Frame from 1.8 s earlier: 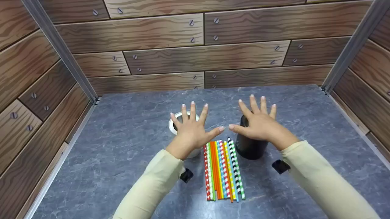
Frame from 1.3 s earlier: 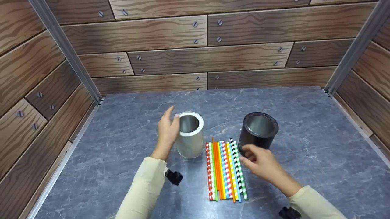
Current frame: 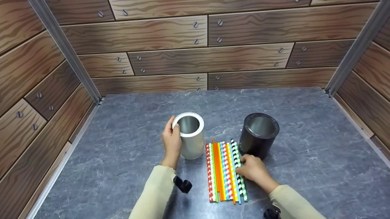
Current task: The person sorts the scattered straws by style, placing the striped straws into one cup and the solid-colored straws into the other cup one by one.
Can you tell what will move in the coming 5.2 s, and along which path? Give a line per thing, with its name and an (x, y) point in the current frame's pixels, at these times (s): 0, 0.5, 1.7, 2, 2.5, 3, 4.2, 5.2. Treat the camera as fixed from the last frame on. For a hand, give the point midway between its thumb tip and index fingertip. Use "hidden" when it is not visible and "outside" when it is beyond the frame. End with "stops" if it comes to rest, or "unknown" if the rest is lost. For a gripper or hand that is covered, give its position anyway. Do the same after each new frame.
green-and-white striped straw: (241, 172) (240, 171) (226, 140) (221, 121) (211, 98) (203, 99) (195, 123) (194, 121)
right hand: (244, 167) (242, 168) (228, 137) (223, 121) (214, 99) (207, 100) (201, 117) (225, 124)

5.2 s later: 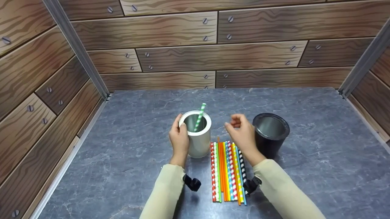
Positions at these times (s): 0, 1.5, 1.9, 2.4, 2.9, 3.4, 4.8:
black-and-white striped straw: (243, 167) (237, 170) (237, 169) (235, 165) (232, 152) (228, 136) (213, 99)
right hand: (233, 124) (240, 155) (240, 156) (238, 149) (236, 136) (232, 120) (225, 89)

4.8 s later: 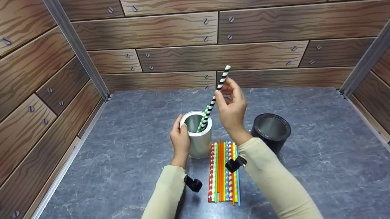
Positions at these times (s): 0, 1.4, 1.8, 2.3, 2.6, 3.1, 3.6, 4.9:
black-and-white striped straw: (214, 99) (205, 118) (202, 119) (197, 118) stops
right hand: (226, 89) (211, 119) (212, 119) (223, 118) (232, 121) (237, 136) (239, 149) (235, 156)

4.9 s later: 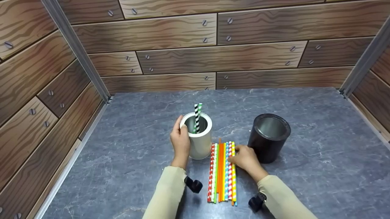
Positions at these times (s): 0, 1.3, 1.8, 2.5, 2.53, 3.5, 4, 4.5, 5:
yellow-and-white striped straw: (234, 171) (232, 159) (230, 149) (227, 126) (227, 125) (219, 108) (218, 111) (211, 119) (208, 125)
right hand: (236, 156) (236, 142) (234, 131) (233, 110) (233, 108) (231, 101) (231, 105) (223, 115) (216, 123)

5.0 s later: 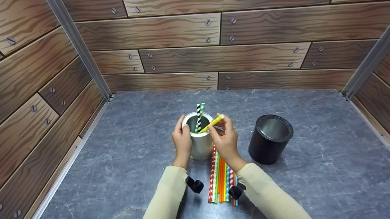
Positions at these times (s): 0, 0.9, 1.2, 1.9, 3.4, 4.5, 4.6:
solid blue straw: (237, 182) (237, 182) (237, 182) (237, 182) (235, 173) (238, 171) (238, 171)
right hand: (218, 123) (225, 127) (232, 129) (235, 149) (236, 157) stops

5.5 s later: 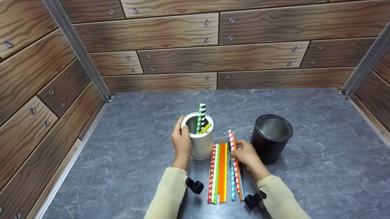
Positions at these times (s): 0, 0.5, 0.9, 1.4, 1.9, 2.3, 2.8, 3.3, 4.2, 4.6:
pink-and-white striped straw: (235, 161) (233, 157) (232, 152) (231, 143) (230, 132) (231, 128) (232, 121) (235, 112) (221, 120) (213, 127)
solid blue straw: (239, 168) (238, 165) (238, 160) (238, 157) (241, 159) (240, 168) (252, 158) stops
right hand: (237, 151) (236, 149) (235, 144) (235, 137) (235, 128) (236, 124) (238, 119) (242, 111) (228, 121) (221, 127)

